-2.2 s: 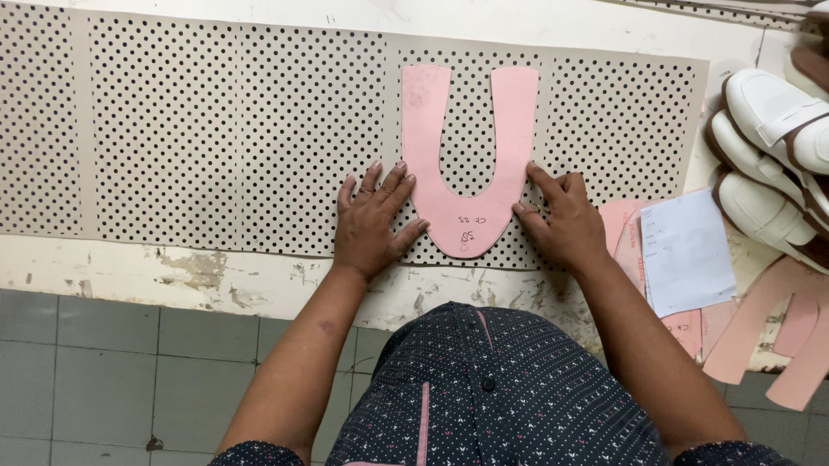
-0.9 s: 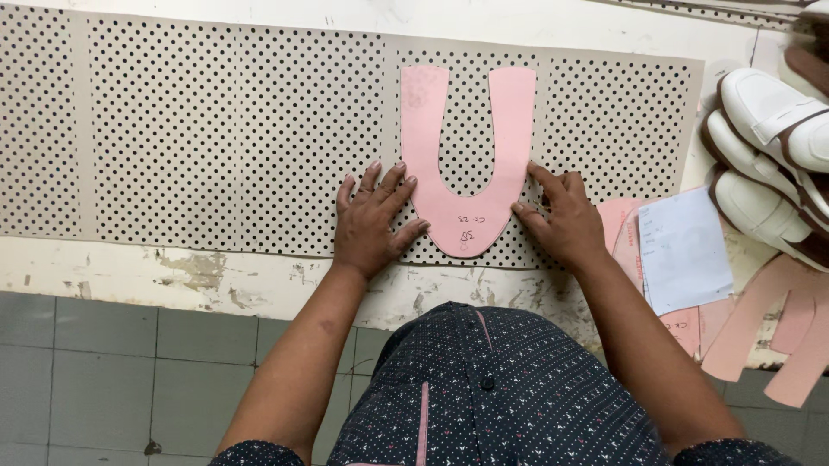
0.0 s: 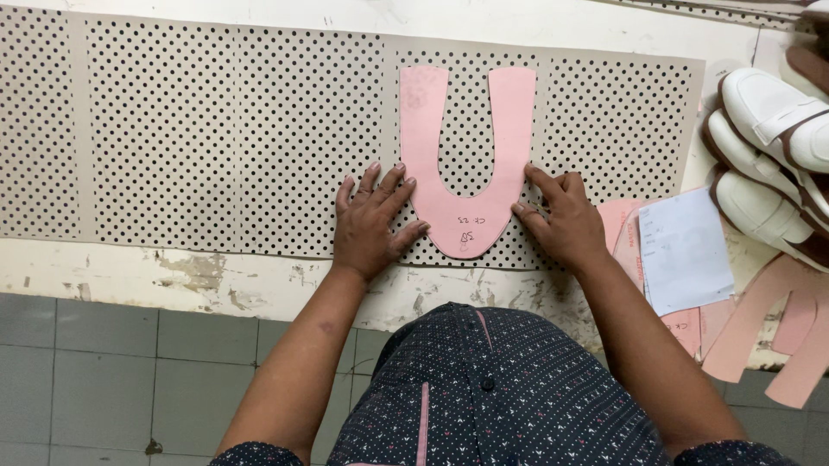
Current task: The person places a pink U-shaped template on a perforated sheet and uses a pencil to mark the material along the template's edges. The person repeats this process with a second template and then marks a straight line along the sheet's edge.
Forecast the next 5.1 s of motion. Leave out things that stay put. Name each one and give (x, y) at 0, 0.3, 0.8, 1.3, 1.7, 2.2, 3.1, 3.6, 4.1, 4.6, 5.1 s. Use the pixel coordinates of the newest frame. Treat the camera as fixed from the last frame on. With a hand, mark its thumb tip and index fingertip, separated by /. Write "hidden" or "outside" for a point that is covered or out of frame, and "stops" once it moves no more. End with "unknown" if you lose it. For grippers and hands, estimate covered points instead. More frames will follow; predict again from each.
pink U-shaped template: (465, 217) (465, 218) (464, 218) (465, 217) (465, 218) (465, 222) (484, 227) (475, 213) (466, 214) (467, 211) (454, 212)
thin yellow pencil: hidden hidden hidden hidden hidden (537, 173) (393, 197) (373, 126) (371, 56) (378, 33) (425, 50)
left hand: (429, 225)/(411, 183) (428, 226)/(411, 184) (427, 225)/(410, 183) (428, 225)/(411, 183) (427, 225)/(410, 184) (419, 220)/(417, 184) (460, 235)/(452, 204) (441, 220)/(425, 184) (425, 167)/(412, 131) (420, 157)/(409, 105) (403, 200)/(406, 109)
right hand: (516, 209)/(531, 171) (516, 209)/(532, 172) (516, 210)/(531, 171) (515, 210)/(531, 172) (516, 211)/(531, 171) (522, 180)/(529, 165) (379, 204)/(380, 203) (353, 134)/(362, 133) (343, 65)/(349, 58) (343, 38)/(351, 32) (403, 51)/(408, 46)

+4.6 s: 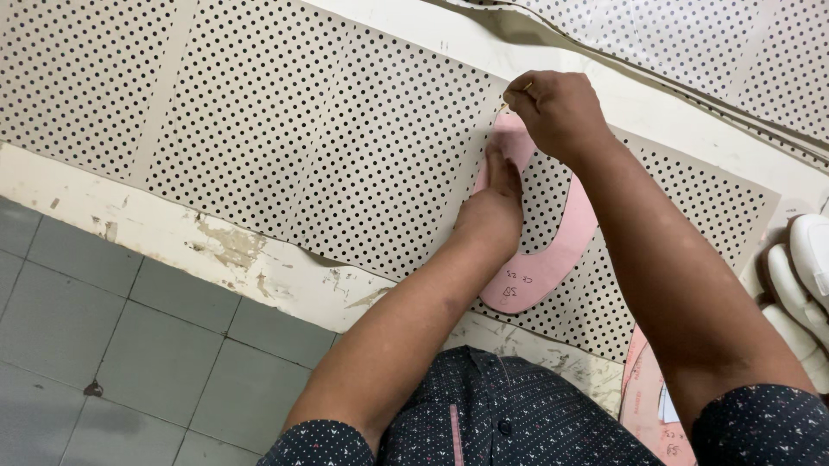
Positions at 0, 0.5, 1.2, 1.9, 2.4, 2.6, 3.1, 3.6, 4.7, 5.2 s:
pink U-shaped template: (528, 272) (521, 272) (520, 274) (522, 277) (534, 279) (544, 282) (561, 274) (568, 264) (565, 273) (557, 283)
thin yellow pencil: (523, 89) (556, 117) (537, 181) (529, 249) (571, 240) (576, 234) (607, 174) (625, 136) (671, 150) (626, 236)
left hand: (498, 205)/(502, 153) (473, 243)/(505, 158) (479, 263)/(511, 163) (503, 263)/(508, 171) (504, 238)/(503, 204) (506, 254)/(501, 203) (518, 259)/(570, 213) (520, 232)/(584, 188) (513, 227)/(591, 188) (525, 238)/(587, 203)
right hand: (489, 84)/(494, 79) (535, 112)/(538, 106) (526, 183)/(527, 181) (534, 254)/(530, 245) (565, 246)/(567, 243) (570, 236)/(569, 235) (590, 173)/(593, 169) (603, 131)/(605, 128) (660, 141)/(660, 141) (619, 238)/(619, 234)

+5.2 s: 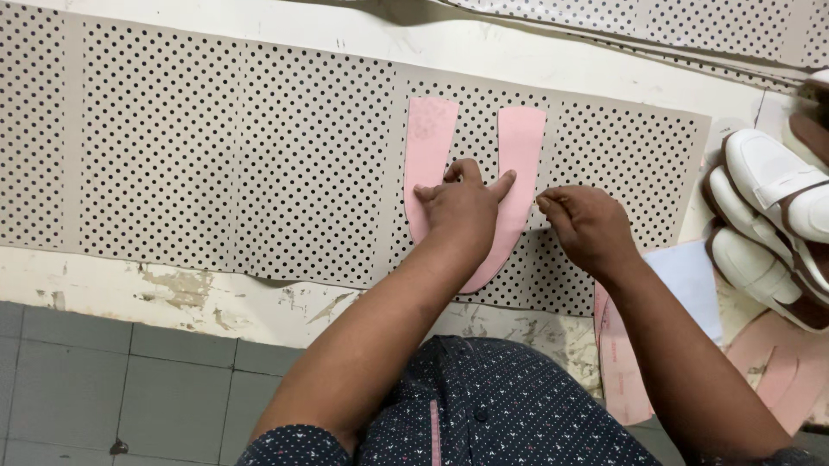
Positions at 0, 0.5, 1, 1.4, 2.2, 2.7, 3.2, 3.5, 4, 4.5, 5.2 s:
pink U-shaped template: (496, 256) (482, 271) (472, 268) (476, 253) (427, 221) (418, 210) (480, 271) (474, 267) (466, 277) (483, 335) (487, 326)
thin yellow pencil: (549, 197) (533, 261) (489, 318) (430, 283) (425, 283) (411, 271) (387, 223) (415, 173) hidden hidden hidden
left hand: (456, 220)/(509, 172) (453, 248)/(492, 217) (457, 283)/(448, 208) (441, 260)/(427, 207) (482, 284)/(479, 256) (479, 282)/(483, 247) (457, 262)/(445, 230) (441, 274)/(438, 265) (249, 297)/(207, 268) (197, 292)/(155, 263) (217, 268)/(177, 244)
right hand: (542, 200)/(543, 196) (525, 269)/(525, 265) (479, 323)/(479, 315) (427, 304)/(427, 295) (420, 294)/(418, 287) (399, 276)/(396, 272) (360, 224)/(363, 219) (393, 151)/(390, 149) (469, 234)/(530, 202) (496, 289)/(548, 259) (512, 271)/(552, 240)

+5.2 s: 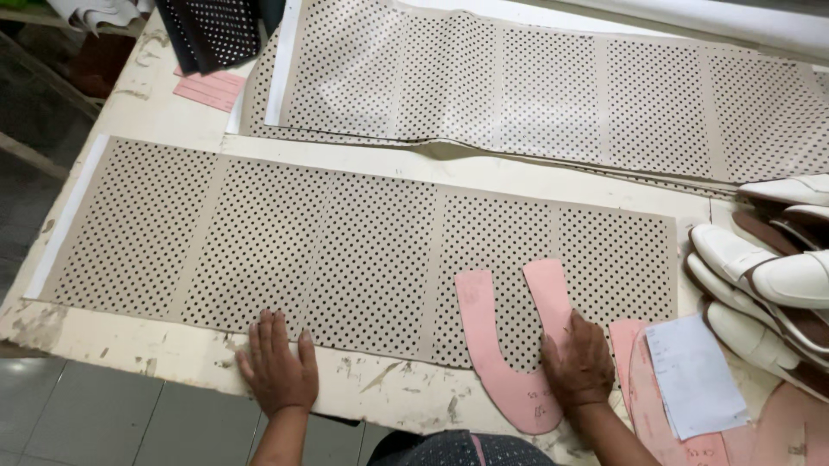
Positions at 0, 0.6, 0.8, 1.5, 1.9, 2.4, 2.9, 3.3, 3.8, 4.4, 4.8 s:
pink U-shaped template: (528, 392) (527, 376) (527, 371) (528, 372) (529, 379) (531, 393) (526, 393) (529, 392) (530, 393) (549, 403) (551, 413)
left hand: (305, 333)/(276, 313) (315, 323)/(286, 301) (318, 320)/(289, 299) (316, 321)/(288, 301) (312, 326)/(281, 305) (309, 334)/(276, 311) (307, 335)/(260, 316) (291, 338)/(243, 328) (237, 314)/(208, 338) (286, 319)/(281, 316) (340, 320)/(336, 319)
right hand: (544, 339)/(574, 313) (544, 337)/(575, 307) (545, 335)/(576, 306) (545, 336)/(576, 308) (544, 336)/(573, 309) (543, 344)/(571, 318) (540, 344)/(569, 322) (541, 343)/(571, 319) (539, 344)/(570, 318) (572, 352)/(595, 328) (601, 361)/(604, 356)

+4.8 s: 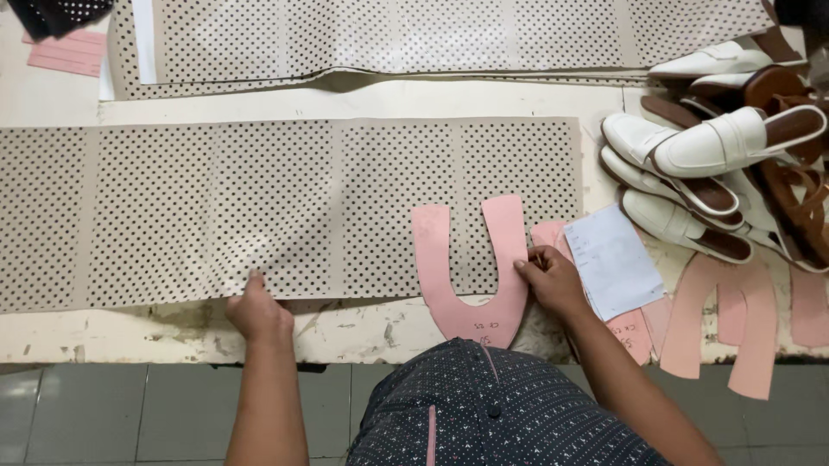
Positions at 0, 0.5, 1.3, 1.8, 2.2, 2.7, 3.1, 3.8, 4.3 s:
pink U-shaped template: (479, 320) (508, 299) (545, 156) (449, 191) stops
long beige perforated sheet: (272, 210) (191, 237) stops
left hand: (250, 268)/(249, 268) (140, 295)/(95, 349) (372, 272)/(361, 244) (393, 296)/(387, 255) (395, 324)/(388, 266) (396, 325)/(388, 268) (394, 330)/(388, 266) (396, 320)/(387, 265) (387, 309)/(390, 271)
right hand: (519, 262)/(525, 258) (560, 235)/(565, 235) (602, 213)/(615, 202) (498, 246)/(505, 233) (496, 245)/(499, 231) (510, 307)/(511, 277) (503, 317)/(503, 282) (500, 313)/(503, 277) (500, 312)/(499, 276)

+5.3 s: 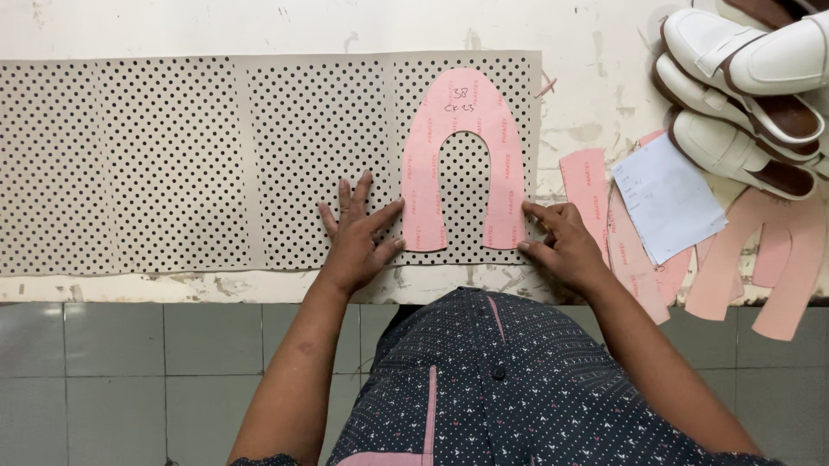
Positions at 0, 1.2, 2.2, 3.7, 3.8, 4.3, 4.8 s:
right hand: (522, 248)/(524, 204) (526, 245)/(525, 205) (529, 238)/(529, 202) stops

